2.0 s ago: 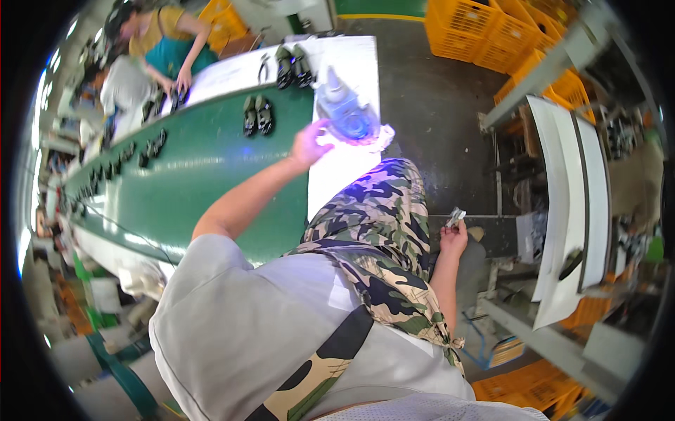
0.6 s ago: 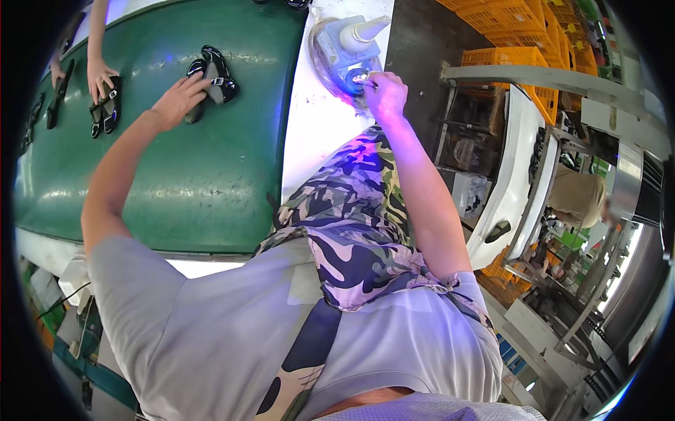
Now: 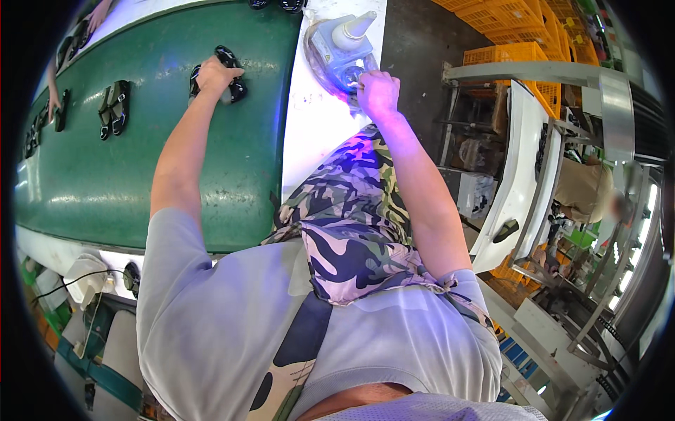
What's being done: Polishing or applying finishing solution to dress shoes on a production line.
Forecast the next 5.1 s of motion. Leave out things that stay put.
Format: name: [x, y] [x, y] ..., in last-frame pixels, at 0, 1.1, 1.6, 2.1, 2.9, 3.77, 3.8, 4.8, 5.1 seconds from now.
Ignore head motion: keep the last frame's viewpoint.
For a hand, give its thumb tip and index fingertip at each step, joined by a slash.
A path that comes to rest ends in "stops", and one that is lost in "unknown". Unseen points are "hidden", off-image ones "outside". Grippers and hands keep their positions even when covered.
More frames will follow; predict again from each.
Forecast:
small cloth-wrapped applicator brush: [360, 83] [409, 98] [446, 121] [440, 127] [440, 122] [418, 139] [419, 139] [456, 157] [454, 172]
black patent dress shoe: [231, 74] [367, 110] [454, 190] [448, 179] [421, 178] [400, 138] [398, 136] [441, 119] [467, 139]
left hand: [239, 72]/[216, 62] [334, 103]/[335, 78] [401, 137]/[418, 115] [401, 136]/[424, 117] [369, 174]/[386, 140] [384, 112]/[390, 107] [382, 111]/[388, 106] [424, 126]/[432, 91] [459, 142]/[460, 122]
right hand: [362, 82]/[362, 80] [414, 98]/[422, 102] [445, 124]/[453, 124] [440, 132]/[446, 129] [442, 126]/[448, 127] [416, 143]/[426, 144] [417, 144]/[426, 145] [455, 159]/[458, 162] [455, 174]/[454, 175]

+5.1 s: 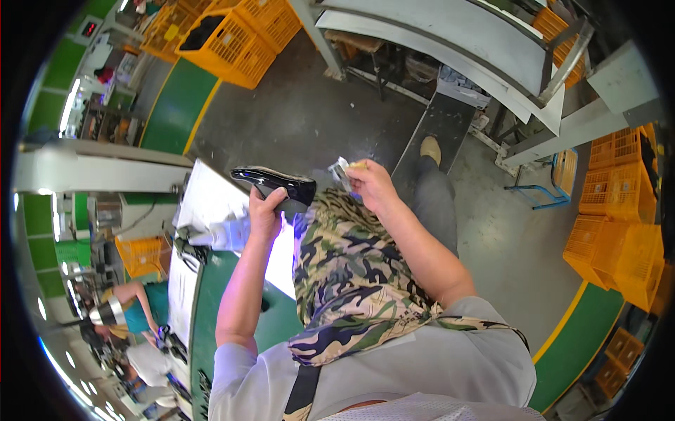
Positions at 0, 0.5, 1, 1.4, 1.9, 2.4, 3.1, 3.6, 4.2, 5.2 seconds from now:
small cloth-wrapped applicator brush: [345, 172] [372, 165] [369, 164] [383, 159] [380, 165] [344, 169] [262, 223] [262, 235] [250, 226] [286, 241]
black patent dress shoe: [275, 185] [348, 41] [387, 7] [375, 8] [360, 10] stops
black patent dress shoe: [264, 305] [264, 305] [264, 305] [264, 305] [255, 285] [252, 280] [255, 268] [268, 257] [276, 258] [264, 251]
left hand: [282, 189]/[274, 175] [363, 38]/[351, 35] [389, 1]/outside [282, 244]/[264, 230] [266, 281]/[254, 290] [255, 280]/[257, 277] [265, 261]/[242, 249] [279, 257]/[258, 241] [286, 281]/[284, 252] [261, 255]/[265, 236]
right hand: [347, 171]/[352, 170] [371, 162]/[377, 163] [368, 163]/[374, 163] [385, 156]/[386, 156] [384, 161]/[383, 161] [344, 162]/[347, 161] [262, 224]/[264, 217] [259, 236]/[262, 228] [254, 227]/[256, 221] [288, 245]/[290, 237]

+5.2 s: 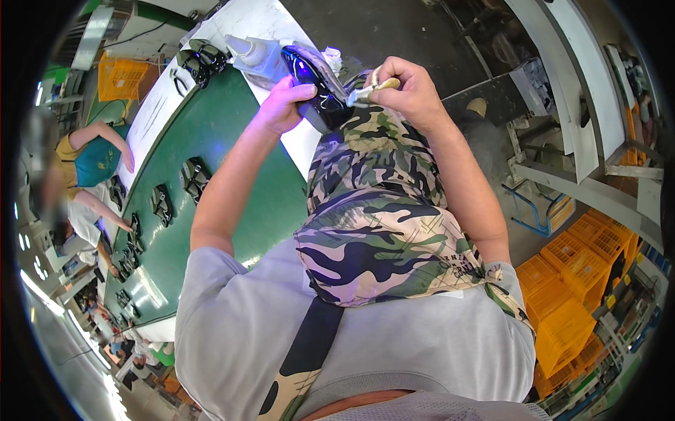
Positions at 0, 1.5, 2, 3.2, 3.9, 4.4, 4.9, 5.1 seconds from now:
small cloth-wrapped applicator brush: [371, 89] [456, 92] [461, 92] [452, 73] [423, 56] [431, 61] [368, 53] [360, 52]
black patent dress shoe: [200, 176] [200, 176] hidden [201, 165] [231, 165] [240, 170] [273, 92] [304, 107]
left hand: [315, 91]/[326, 74] outside [587, 18]/[579, 1] [219, 163]/[203, 170] [261, 180]/[256, 163] [256, 169]/[252, 171] [314, 101]/[293, 71] [333, 105]/[313, 70]
right hand: [371, 94]/[380, 88] [458, 90]/[459, 95] [458, 84]/[462, 88] [460, 68]/[455, 69] [431, 50]/[427, 50] [440, 55]/[440, 58] [374, 57]/[384, 52] [361, 55]/[370, 48]

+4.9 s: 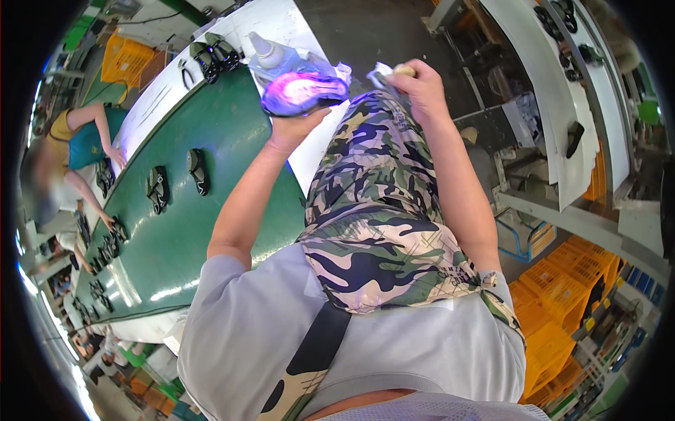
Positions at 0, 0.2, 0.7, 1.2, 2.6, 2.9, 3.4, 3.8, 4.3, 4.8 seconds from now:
small cloth-wrapped applicator brush: [386, 74] [382, 72] [384, 83] [387, 68] [392, 121] [406, 127] [418, 109] [445, 104] [439, 125] [436, 116]
black patent dress shoe: [305, 93] [372, 109] [404, 105] [377, 113] [394, 109] [411, 104] [475, 99] [561, 96] hidden hidden
left hand: [331, 110]/[316, 79] [351, 115]/[340, 80] [359, 112]/[358, 82] [351, 145]/[354, 114] [360, 117]/[369, 106] [365, 113]/[370, 104] [362, 96]/[370, 81] [405, 87]/[401, 65] unknown
right hand: [392, 78]/[400, 75] [382, 74]/[391, 70] [382, 84]/[390, 80] [386, 72]/[397, 68] [396, 127]/[407, 123] [412, 131]/[423, 129] [422, 111]/[430, 112] [448, 107]/[453, 111] [442, 123]/[444, 128] [441, 118]/[444, 121]

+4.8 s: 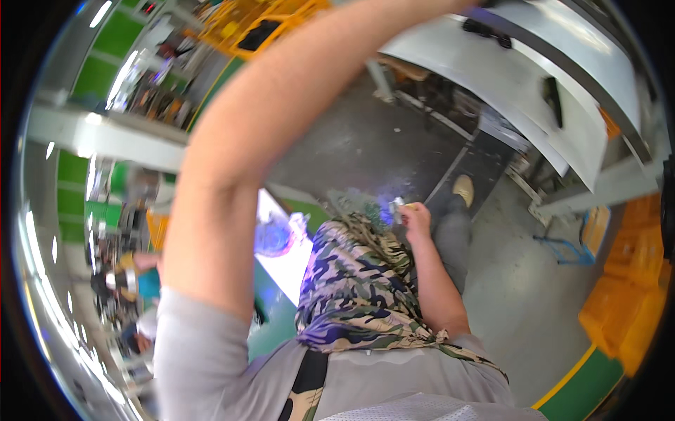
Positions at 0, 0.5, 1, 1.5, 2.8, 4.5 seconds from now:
small cloth-wrapped applicator brush: [399, 208] [421, 209] [418, 195] [393, 198] [298, 219] [274, 226]
black patent dress shoe: [249, 302] [249, 302] [261, 295] [272, 301] [258, 274] [268, 276]
left hand: outside [282, 284]/[268, 278] [272, 305]/[258, 310] [288, 308]/[290, 297] [285, 261]/[269, 246] [286, 283]/[300, 250]
right hand: [403, 207]/[409, 208] [426, 203]/[425, 205] [419, 189]/[418, 192] [394, 191]/[393, 190] [300, 220]/[304, 213] [275, 229]/[282, 225]

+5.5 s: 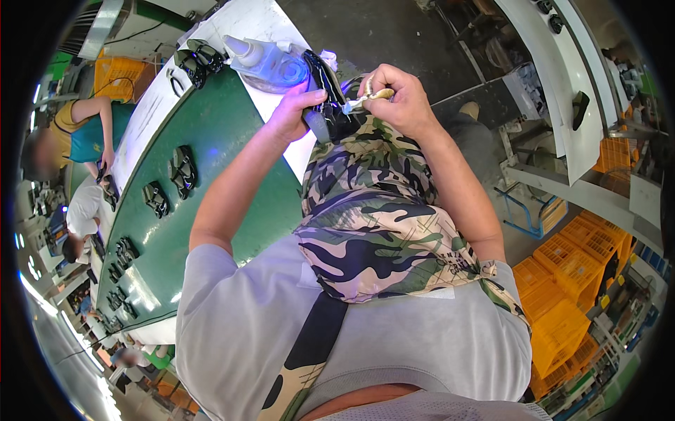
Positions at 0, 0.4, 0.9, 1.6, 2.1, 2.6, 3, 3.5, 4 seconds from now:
small cloth-wrapped applicator brush: [365, 98] [376, 85] [401, 81] [443, 99] [434, 96] [445, 103] [449, 106] [454, 82] [415, 63]
black patent dress shoe: [330, 97] [316, 91] [325, 66] hidden hidden hidden hidden hidden hidden
black patent dress shoe: [187, 168] [187, 168] [187, 168] [187, 168] [187, 168] [187, 168] [187, 168] [187, 168] [209, 150]
left hand: [324, 93]/[336, 81] [301, 84]/[321, 66] [335, 80]/[322, 49] unknown
right hand: [369, 104]/[380, 98] [378, 88]/[389, 86] [400, 79]/[410, 80] [448, 98]/[450, 103] [438, 94]/[443, 100] [453, 99]/[451, 103] [457, 103]/[452, 102] [462, 79]/[456, 78] [419, 61]/[421, 57]

